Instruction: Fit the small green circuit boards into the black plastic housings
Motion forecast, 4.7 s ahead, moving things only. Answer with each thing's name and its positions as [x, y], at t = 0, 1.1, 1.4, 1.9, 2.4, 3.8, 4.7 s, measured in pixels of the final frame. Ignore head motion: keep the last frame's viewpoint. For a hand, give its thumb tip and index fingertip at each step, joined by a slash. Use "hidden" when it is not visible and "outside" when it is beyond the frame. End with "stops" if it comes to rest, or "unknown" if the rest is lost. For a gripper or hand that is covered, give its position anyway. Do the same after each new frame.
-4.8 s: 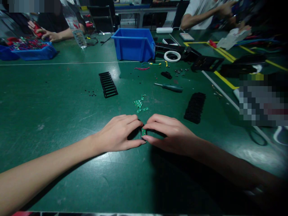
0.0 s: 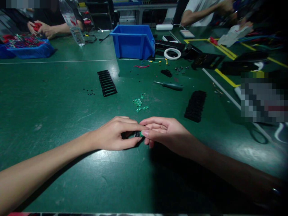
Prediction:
black plastic housing with green circuit board: [140, 134] [141, 134] [141, 134] [141, 134] [141, 134] [144, 124] [144, 124]
left hand: [139, 140]/[151, 135] [140, 141]/[151, 136] [140, 141]/[151, 135] [140, 140]/[150, 136] [140, 140]/[144, 139] [144, 123]/[145, 130] [142, 122]/[145, 128]
right hand: [141, 133]/[138, 126] [141, 134]/[139, 126] [141, 134]/[140, 127] [142, 134]/[139, 129] [141, 133]/[140, 130] [143, 123]/[143, 116] [145, 121]/[142, 117]

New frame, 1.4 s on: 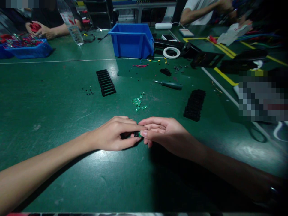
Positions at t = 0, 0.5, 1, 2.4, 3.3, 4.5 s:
black plastic housing with green circuit board: [140, 134] [140, 133] [140, 133] [143, 124] [143, 123] [141, 122]
left hand: [139, 140]/[150, 135] [139, 140]/[149, 136] [139, 140]/[143, 139] [143, 122]/[144, 130] [141, 122]/[144, 127] [139, 119]/[142, 127]
right hand: [140, 134]/[139, 127] [141, 133]/[138, 129] [140, 133]/[139, 130] [142, 123]/[142, 116] [144, 120]/[141, 117] [145, 118]/[136, 115]

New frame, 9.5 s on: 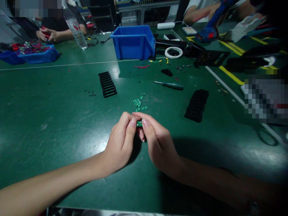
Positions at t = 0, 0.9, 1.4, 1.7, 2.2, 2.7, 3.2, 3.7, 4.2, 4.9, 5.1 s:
black plastic housing with green circuit board: [139, 124] [139, 123] [139, 122] [139, 121] [139, 121] [135, 124] [133, 126] [134, 126] stops
left hand: [136, 122]/[140, 129] [135, 120]/[141, 128] [137, 120]/[142, 125] [137, 118]/[142, 123] [136, 121]/[143, 121] [141, 127]/[139, 125] [139, 131]/[138, 121] [138, 131]/[131, 124] [139, 128]/[131, 124] stops
right hand: [144, 119]/[132, 115] [144, 118]/[132, 113] [144, 117]/[133, 113] [143, 116]/[132, 113] [143, 117]/[133, 113] [142, 120]/[131, 116] [140, 125]/[132, 112] [140, 124]/[132, 114] [141, 124]/[129, 118] stops

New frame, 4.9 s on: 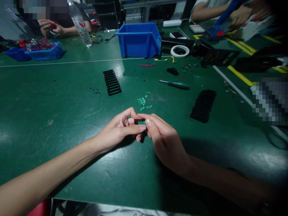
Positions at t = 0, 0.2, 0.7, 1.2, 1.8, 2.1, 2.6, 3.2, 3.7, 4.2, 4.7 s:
left hand: [147, 126]/[139, 123] [147, 126]/[138, 123] [145, 126]/[137, 122] [145, 126]/[138, 122] [146, 130]/[137, 125] [145, 131]/[137, 125] [143, 131]/[138, 125] stops
right hand: [148, 122]/[136, 116] [148, 121]/[136, 117] [148, 121]/[135, 116] [148, 118]/[137, 117] [144, 120]/[134, 120] [144, 131]/[132, 118] [142, 130]/[131, 117] [141, 130]/[131, 117] [141, 130]/[131, 117] [141, 130]/[130, 118] [141, 132]/[131, 120]

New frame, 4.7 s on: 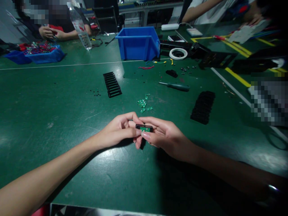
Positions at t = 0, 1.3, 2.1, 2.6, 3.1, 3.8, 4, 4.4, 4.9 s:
black plastic housing with green circuit board: [144, 129] [146, 135] [147, 134] [147, 133] [147, 133] [146, 137] [146, 138] [147, 143] [146, 140]
left hand: [143, 131]/[140, 128] [144, 132]/[142, 134] [145, 132]/[140, 135] [144, 132]/[141, 135] [145, 132]/[141, 136] [146, 134]/[138, 135] [146, 137]/[140, 137] [145, 142]/[137, 149] [144, 139]/[137, 147]
right hand: [142, 134]/[132, 122] [143, 140]/[132, 126] [143, 140]/[133, 132] [143, 139]/[132, 129] [142, 138]/[130, 123] [143, 144]/[131, 136] [143, 146]/[133, 138] [143, 150]/[130, 129] [142, 147]/[131, 125]

